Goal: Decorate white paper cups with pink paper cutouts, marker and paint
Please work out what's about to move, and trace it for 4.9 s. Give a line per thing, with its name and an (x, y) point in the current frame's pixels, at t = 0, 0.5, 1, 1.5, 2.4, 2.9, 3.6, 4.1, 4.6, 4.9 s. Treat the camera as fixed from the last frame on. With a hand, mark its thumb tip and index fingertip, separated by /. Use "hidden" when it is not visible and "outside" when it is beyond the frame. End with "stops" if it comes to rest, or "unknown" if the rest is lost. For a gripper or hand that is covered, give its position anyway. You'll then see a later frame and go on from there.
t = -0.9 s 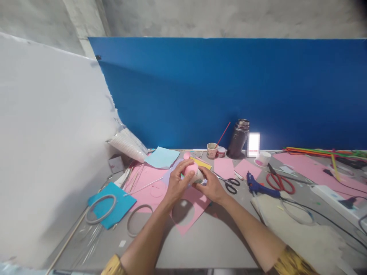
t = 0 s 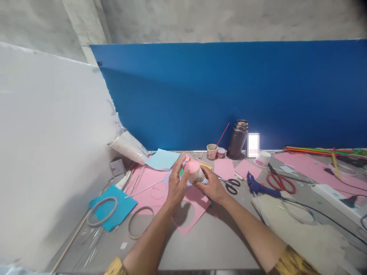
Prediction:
left hand: (190, 169)/(186, 156) (188, 167)/(190, 161) (203, 178)/(197, 167) (197, 175)/(193, 169) (192, 180)/(193, 172) unknown
right hand: (194, 182)/(195, 167) (193, 185)/(192, 170) (195, 179)/(201, 162) (196, 181)/(196, 166) (204, 181)/(198, 175) (205, 182)/(203, 182) (197, 182)/(199, 176) (198, 183)/(199, 180) (199, 182)/(200, 180) (200, 181)/(199, 180)

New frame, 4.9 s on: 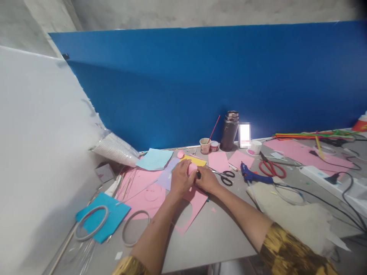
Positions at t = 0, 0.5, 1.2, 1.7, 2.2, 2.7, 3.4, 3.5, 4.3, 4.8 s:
white paper cup with pink paper disc: (193, 171) (194, 172) (192, 167) (186, 165) (194, 165) (190, 165) (189, 162) (190, 162) (188, 166) (191, 165)
left hand: (193, 170)/(193, 162) (194, 168)/(196, 167) (196, 178)/(192, 163) (190, 171)/(188, 161) (196, 176)/(191, 162) (184, 172)/(185, 176) (184, 174)/(183, 170) (185, 172)/(183, 170) (184, 171)/(185, 171) (193, 172)/(192, 162)
right hand: (195, 177)/(194, 176) (193, 175)/(193, 174) (191, 172)/(195, 169) (197, 169)/(193, 165) (201, 167)/(201, 172) (196, 169)/(197, 175) (199, 169)/(200, 174) (199, 169)/(200, 173) (195, 171)/(193, 164) (190, 175)/(188, 162)

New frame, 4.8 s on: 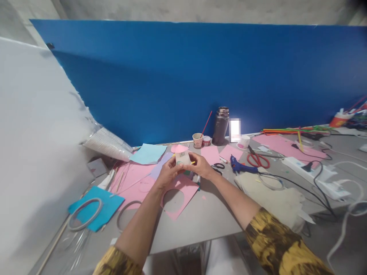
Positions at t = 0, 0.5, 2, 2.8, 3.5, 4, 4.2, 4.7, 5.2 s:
white paper cup with pink paper disc: (182, 157) (173, 154) (178, 157) stops
white marker with teal end: (199, 179) (197, 178) (200, 161) (198, 162) (199, 161) (198, 162) (199, 161) (201, 159) (203, 159)
left hand: (184, 163)/(184, 155) (177, 158)/(176, 153) (174, 157)/(181, 157) (177, 159)/(182, 158) (177, 158)/(183, 158) (179, 159)/(185, 158) (177, 158)/(183, 157) (176, 158)/(186, 158) (174, 157)/(184, 157)
right hand: (182, 167)/(180, 155) (202, 160)/(199, 162) (194, 163)/(195, 162) (193, 163)/(193, 164) (194, 162)/(194, 164) (193, 163)/(193, 165) (194, 162)/(194, 164) stops

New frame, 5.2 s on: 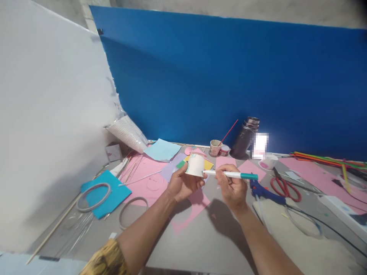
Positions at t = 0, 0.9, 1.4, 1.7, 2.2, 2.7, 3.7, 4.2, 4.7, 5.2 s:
white marker with teal end: (231, 174) (236, 170) (232, 171) (235, 171) (228, 174) (231, 172) (223, 177) (219, 177) stops
left hand: (190, 161)/(201, 164) (188, 160)/(202, 164) (187, 160)/(201, 161) (189, 161)/(201, 163) (194, 166)/(198, 163) (193, 163)/(201, 163) (198, 166)/(202, 165) (199, 166)/(200, 164) (199, 167)/(199, 167) (193, 165)/(195, 166)
right hand: (218, 171)/(216, 174) (227, 165)/(225, 171) (221, 168)/(219, 173) (225, 166)/(223, 172) (218, 171)/(216, 174) (220, 169)/(219, 172) (212, 175)/(210, 177) (209, 175)/(208, 178) (207, 177)/(205, 180) (204, 178)/(203, 181)

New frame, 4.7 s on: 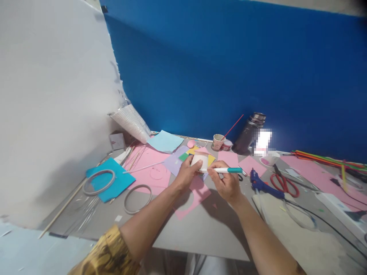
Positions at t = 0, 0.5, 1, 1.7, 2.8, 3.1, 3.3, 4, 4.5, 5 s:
white paper cup with pink paper disc: (200, 162) (200, 162) (198, 160) (200, 160) (199, 158) (198, 160) (197, 160) (194, 159) (193, 162) (192, 162)
white marker with teal end: (221, 170) (220, 170) (229, 165) (227, 166) (228, 166) (231, 164) (228, 165) (222, 168) (221, 168) (227, 165)
left hand: (203, 158)/(203, 159) (197, 156)/(198, 157) (195, 154)/(198, 157) (196, 153)/(203, 155) (191, 153)/(202, 155) (191, 154)/(201, 154) (189, 154)/(200, 154) (190, 155)/(197, 154) (191, 157)/(195, 156) (189, 157)/(194, 155)
right hand: (211, 168)/(209, 171) (209, 169)/(207, 172) (216, 163)/(215, 165) (217, 164)/(216, 167) (218, 164)/(217, 166) (221, 162)/(219, 165) (219, 161)/(218, 166) (214, 163)/(212, 161) (214, 164)/(211, 159) (218, 161)/(215, 161)

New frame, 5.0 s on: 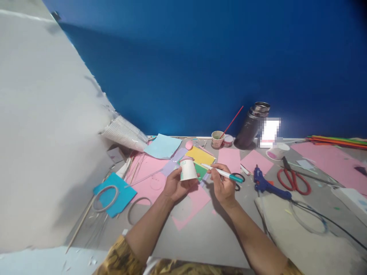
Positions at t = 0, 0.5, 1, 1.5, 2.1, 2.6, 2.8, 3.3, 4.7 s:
white paper cup with pink paper disc: (188, 170) (191, 171) (195, 173) (193, 173) (194, 175) (194, 175) (195, 175) (196, 171) (197, 176)
white marker with teal end: (222, 173) (228, 169) (227, 180) (219, 182) (219, 180) (223, 178) (226, 175) (228, 180) (219, 181)
left hand: (184, 166)/(191, 160) (185, 165)/(196, 161) (189, 167)/(200, 164) (189, 168)/(201, 166) (189, 168)/(201, 168) (190, 169)/(202, 167) (190, 168)/(202, 168) (190, 168)/(197, 165) (195, 170)/(198, 168)
right hand: (213, 170)/(211, 169) (219, 166)/(216, 168) (217, 177)/(216, 180) (209, 180)/(207, 183) (210, 178)/(208, 183) (213, 176)/(212, 182) (218, 172)/(216, 180) (219, 176)/(216, 180) (212, 179)/(210, 183)

